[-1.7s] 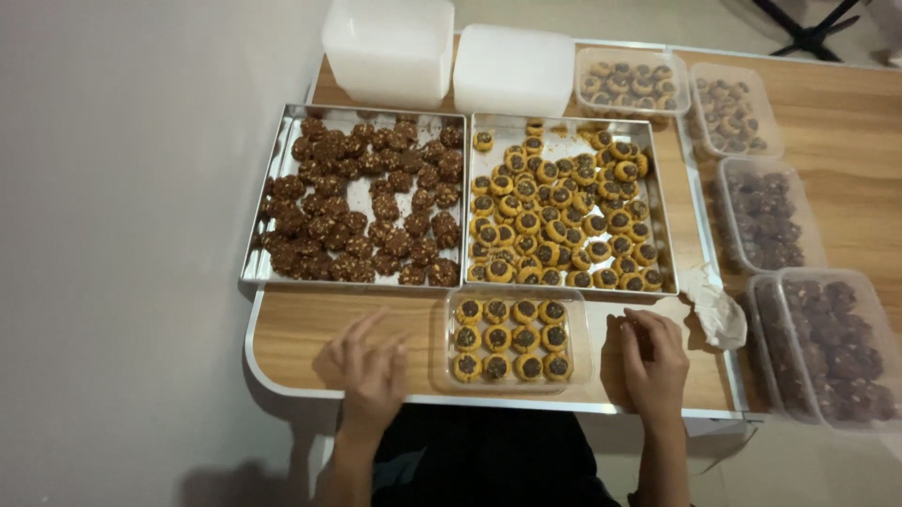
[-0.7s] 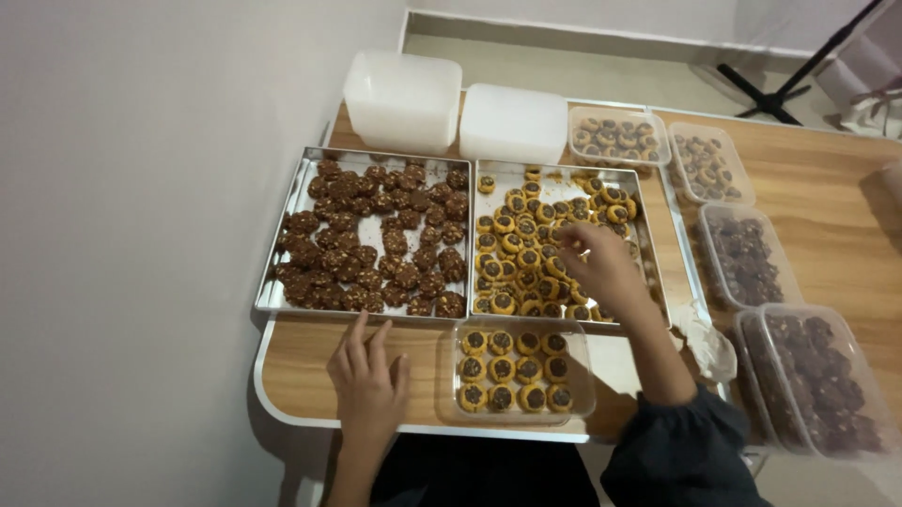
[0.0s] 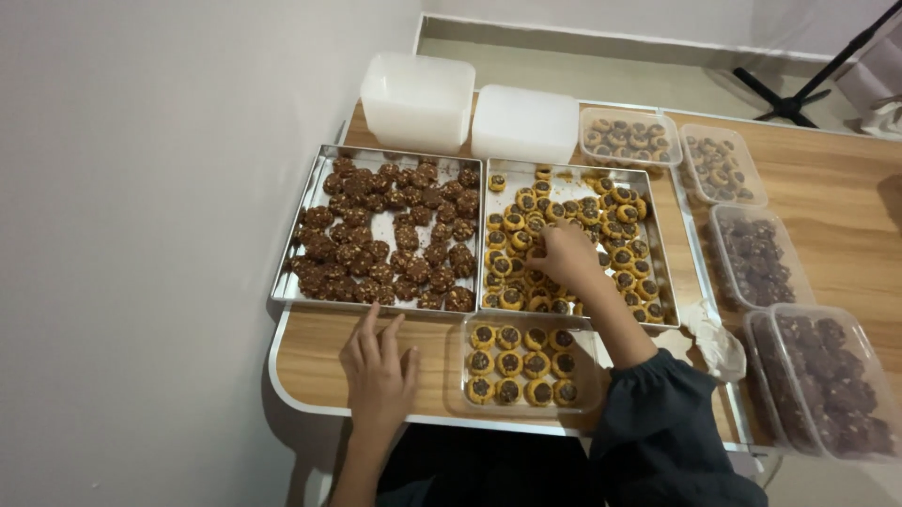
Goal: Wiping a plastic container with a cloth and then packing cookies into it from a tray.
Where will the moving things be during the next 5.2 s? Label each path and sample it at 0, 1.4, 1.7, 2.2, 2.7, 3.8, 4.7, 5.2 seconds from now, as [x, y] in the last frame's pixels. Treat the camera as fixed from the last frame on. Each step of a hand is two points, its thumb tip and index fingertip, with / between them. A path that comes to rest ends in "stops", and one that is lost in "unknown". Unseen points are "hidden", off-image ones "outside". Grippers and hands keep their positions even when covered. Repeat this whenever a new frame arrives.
yellow chocolate-filled cookie: [537, 252] [562, 341] stops
yellow chocolate-filled cookie: [622, 258] [622, 258] [622, 258] [622, 258] [622, 258] [622, 258] [626, 257] [579, 350]
right hand: [525, 265]/[548, 259] [555, 351]/[569, 334] [553, 348]/[569, 334] [555, 349]/[569, 334] [556, 349]/[569, 333] [636, 285]/[644, 265] [615, 262]/[636, 242] [573, 366]/[585, 329]

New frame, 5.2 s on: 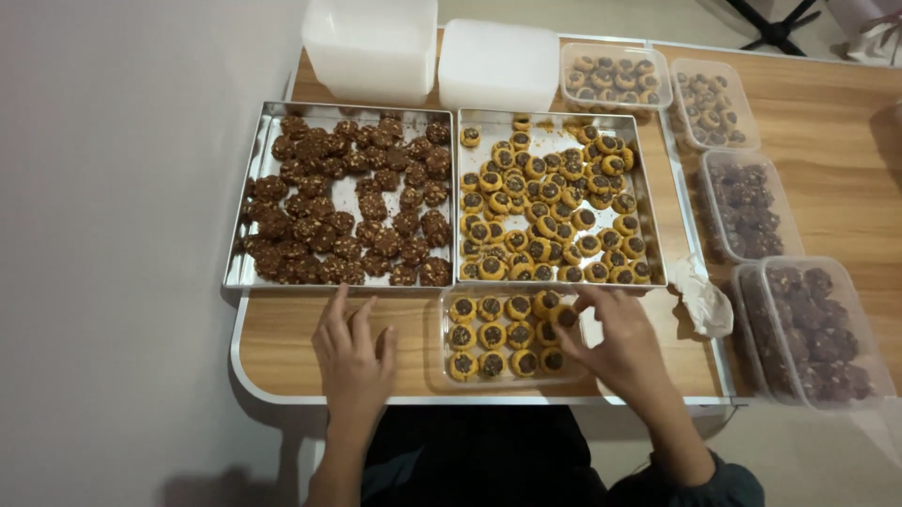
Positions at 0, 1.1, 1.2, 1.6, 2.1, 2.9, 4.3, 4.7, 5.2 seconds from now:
yellow chocolate-filled cookie: [565, 317] [552, 331] stops
yellow chocolate-filled cookie: [613, 165] [613, 165] [613, 165] [613, 165] [613, 165] [612, 161] [542, 303] [526, 303] [522, 303]
right hand: [559, 331]/[570, 293] [548, 347]/[560, 303] [550, 347]/[562, 304] [643, 277]/[661, 252] [609, 228]/[620, 204] [601, 158]/[632, 155] [533, 317]/[549, 270] [517, 309]/[539, 272] [513, 315]/[537, 263]

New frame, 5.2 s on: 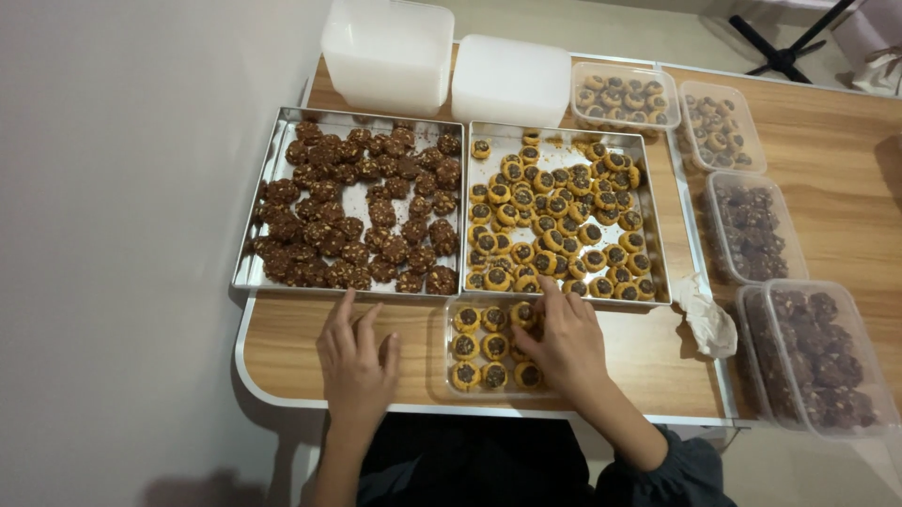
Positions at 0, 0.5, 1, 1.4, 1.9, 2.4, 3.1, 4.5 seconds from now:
left hand: [395, 334]/[378, 309] [394, 335]/[377, 308] [394, 334]/[378, 308] [393, 336]/[376, 310] [387, 334]/[374, 306] [487, 215]/[484, 197] [493, 208]/[490, 195] [517, 178]/[496, 180]
right hand: [515, 327]/[540, 276] [517, 325]/[538, 279] [518, 328]/[533, 287] [581, 308]/[600, 270] [662, 337]/[674, 324] [645, 340]/[659, 327] [644, 341]/[651, 328] [643, 341]/[647, 328]

